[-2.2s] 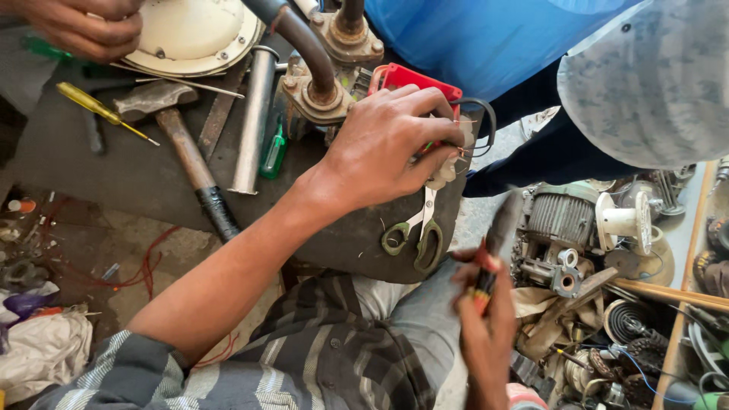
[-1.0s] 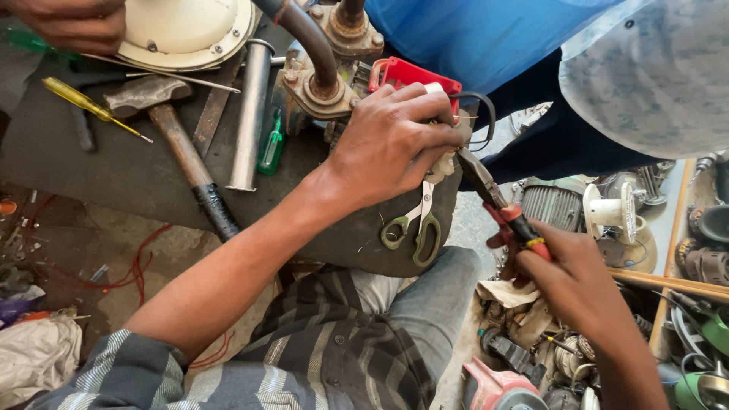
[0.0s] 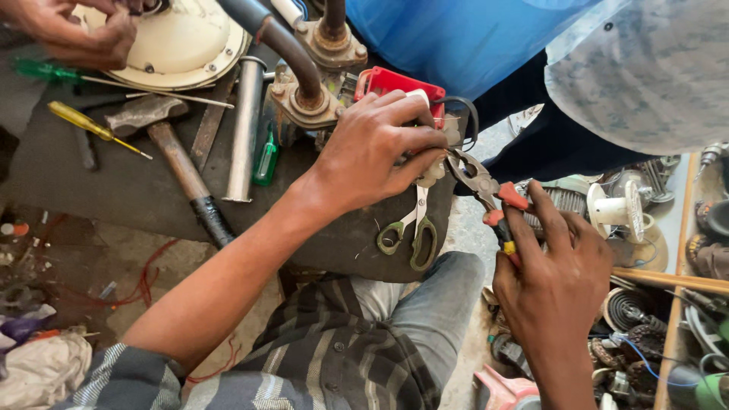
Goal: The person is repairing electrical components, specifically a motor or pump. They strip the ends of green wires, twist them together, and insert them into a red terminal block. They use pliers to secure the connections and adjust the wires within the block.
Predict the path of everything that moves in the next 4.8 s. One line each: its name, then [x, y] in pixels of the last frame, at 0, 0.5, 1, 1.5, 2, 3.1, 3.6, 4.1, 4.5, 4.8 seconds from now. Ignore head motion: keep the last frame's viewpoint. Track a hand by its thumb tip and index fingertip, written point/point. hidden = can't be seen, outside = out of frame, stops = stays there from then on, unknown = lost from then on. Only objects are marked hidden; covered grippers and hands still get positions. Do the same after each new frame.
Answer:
red-handled pliers: [496, 203] [485, 204] [472, 213] [500, 206] [490, 203] [498, 206] [475, 211] [463, 266] [365, 237] [363, 234]
green wire: hidden hidden hidden hidden hidden hidden hidden [407, 142] [338, 200] [337, 206]
left hand: [441, 158]/[439, 144] [433, 152]/[440, 141] [429, 154]/[436, 144] [437, 154]/[442, 144] [437, 154]/[442, 144] [448, 160]/[453, 150] [444, 161]/[451, 150] [450, 162]/[469, 137] [467, 180]/[474, 162] [465, 168]/[472, 152]
right hand: [508, 255]/[512, 211] [503, 250]/[505, 222] [507, 259]/[485, 248] [513, 259]/[518, 218] [504, 256]/[511, 218] [519, 258]/[517, 216] [500, 260]/[489, 254] [486, 304]/[474, 268] [391, 279]/[389, 252] [389, 264]/[403, 240]

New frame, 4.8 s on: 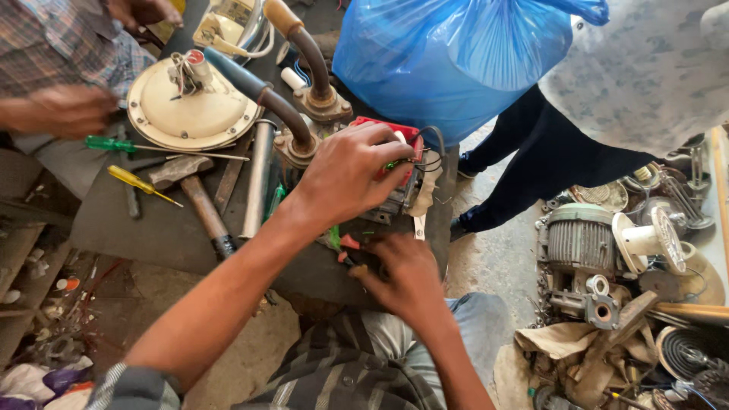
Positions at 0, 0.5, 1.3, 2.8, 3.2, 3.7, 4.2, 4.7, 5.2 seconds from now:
red-handled pliers: [349, 249] [317, 215] stops
black electrical tape roll: hidden hidden hidden hidden hidden hidden hidden [218, 128] [346, 241]
green wire: [335, 233] [337, 227] [340, 218] [357, 180] stops
black cable: [436, 133] [426, 117] [411, 109] [426, 116] stops
left hand: [406, 169]/[410, 155] [396, 153]/[401, 139] [407, 166]/[402, 145] [314, 235]/[311, 227] [221, 180]/[226, 177] [244, 43]/[237, 24] [272, 19]/outside [221, 121]/[226, 113] [336, 226]/[344, 216]
right hand: [362, 267]/[373, 244] [415, 142]/[421, 136] [426, 123]/[429, 114] [374, 269]/[380, 234] [344, 247]/[355, 217] [325, 238]/[337, 203] [324, 240]/[334, 207] [341, 246]/[352, 212] [326, 267]/[358, 202]

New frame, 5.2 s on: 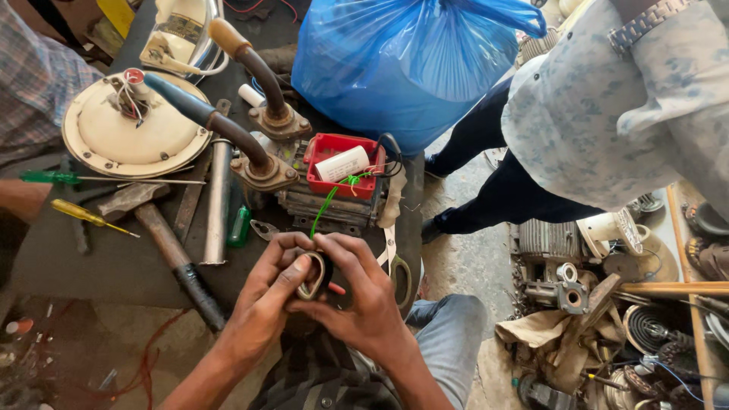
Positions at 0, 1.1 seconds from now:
left hand: [301, 259]/[310, 246] [302, 299]/[313, 290]
right hand: [292, 306]/[321, 234] [298, 306]/[325, 252]

